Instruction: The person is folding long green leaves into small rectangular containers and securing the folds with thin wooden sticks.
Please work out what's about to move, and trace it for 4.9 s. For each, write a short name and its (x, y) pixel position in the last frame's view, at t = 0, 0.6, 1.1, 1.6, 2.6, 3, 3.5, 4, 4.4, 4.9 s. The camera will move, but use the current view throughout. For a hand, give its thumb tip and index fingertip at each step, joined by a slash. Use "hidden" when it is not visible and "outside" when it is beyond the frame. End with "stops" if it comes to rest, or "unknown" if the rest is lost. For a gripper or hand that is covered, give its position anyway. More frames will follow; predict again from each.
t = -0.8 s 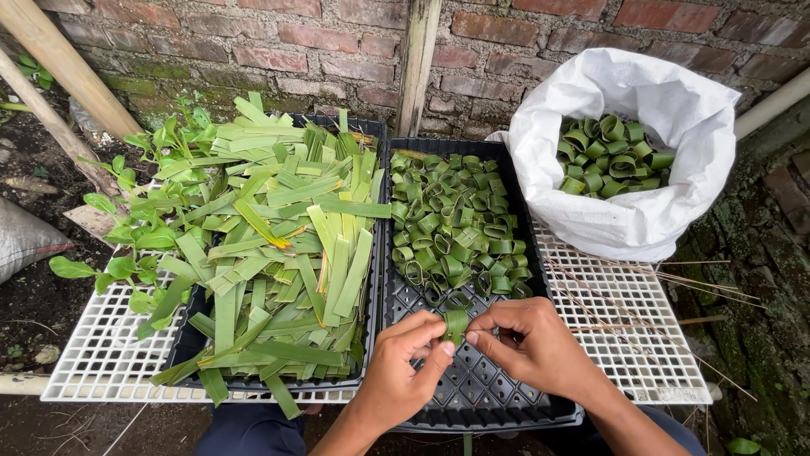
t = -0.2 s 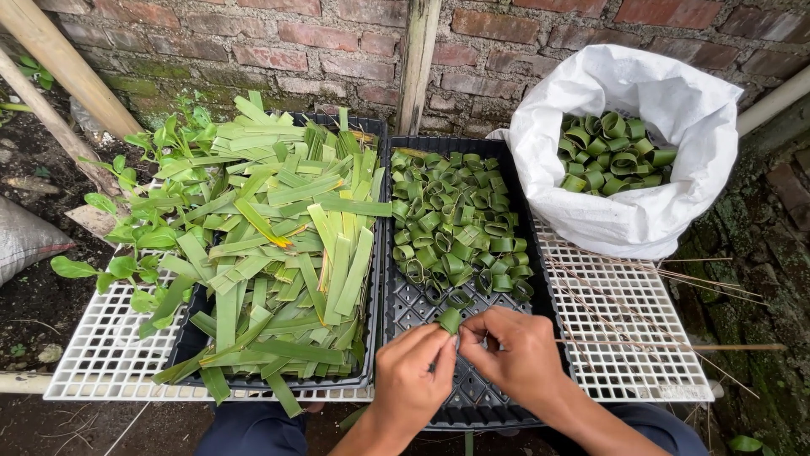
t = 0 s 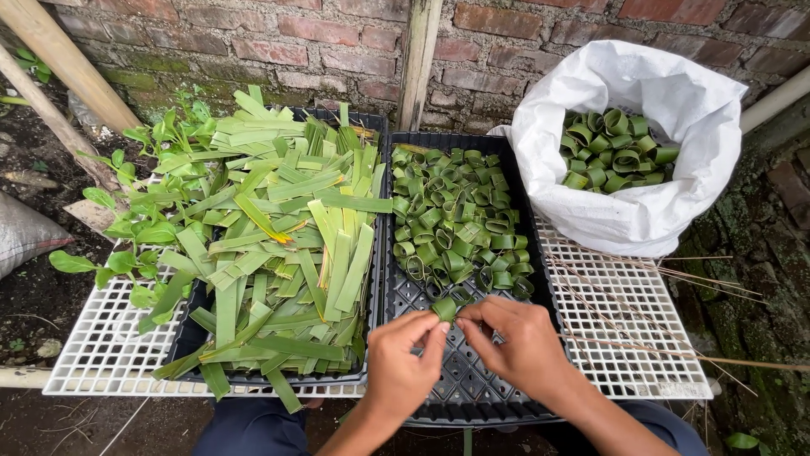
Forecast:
small folded green leaf ring: (444, 308) (448, 313) (451, 325) (460, 331) (471, 307) (475, 279) (491, 310) (487, 339) stops
long thin wooden stick: (639, 350) (666, 399) hidden hidden (745, 397) (738, 397) hidden hidden hidden hidden
left hand: (445, 325)/(452, 326) (448, 330)/(452, 329) (451, 337)/(458, 335) (462, 346)/(472, 335) (471, 329)/(477, 304) (481, 342)/(483, 292) (480, 360)/(496, 329) (481, 347)/(477, 313) (488, 355)/(473, 315) (478, 346)/(474, 314)
right hand: (461, 322)/(457, 320) (468, 328)/(465, 329) (474, 328)/(475, 333) (471, 339)/(470, 345) (522, 304)/(519, 302) (497, 315)/(497, 289) (488, 338)/(479, 294) (478, 376)/(463, 320) (482, 372)/(470, 321) (483, 363)/(473, 311)

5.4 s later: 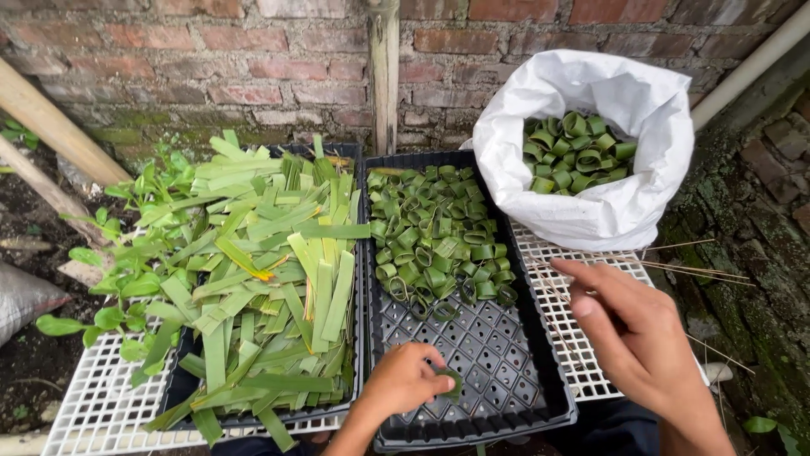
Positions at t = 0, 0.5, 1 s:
left hand: (451, 384)/(448, 374) (475, 320)/(469, 276) (353, 304)/(363, 294)
right hand: (577, 302)/(555, 265) (523, 326)/(499, 298) (482, 358)/(479, 347)

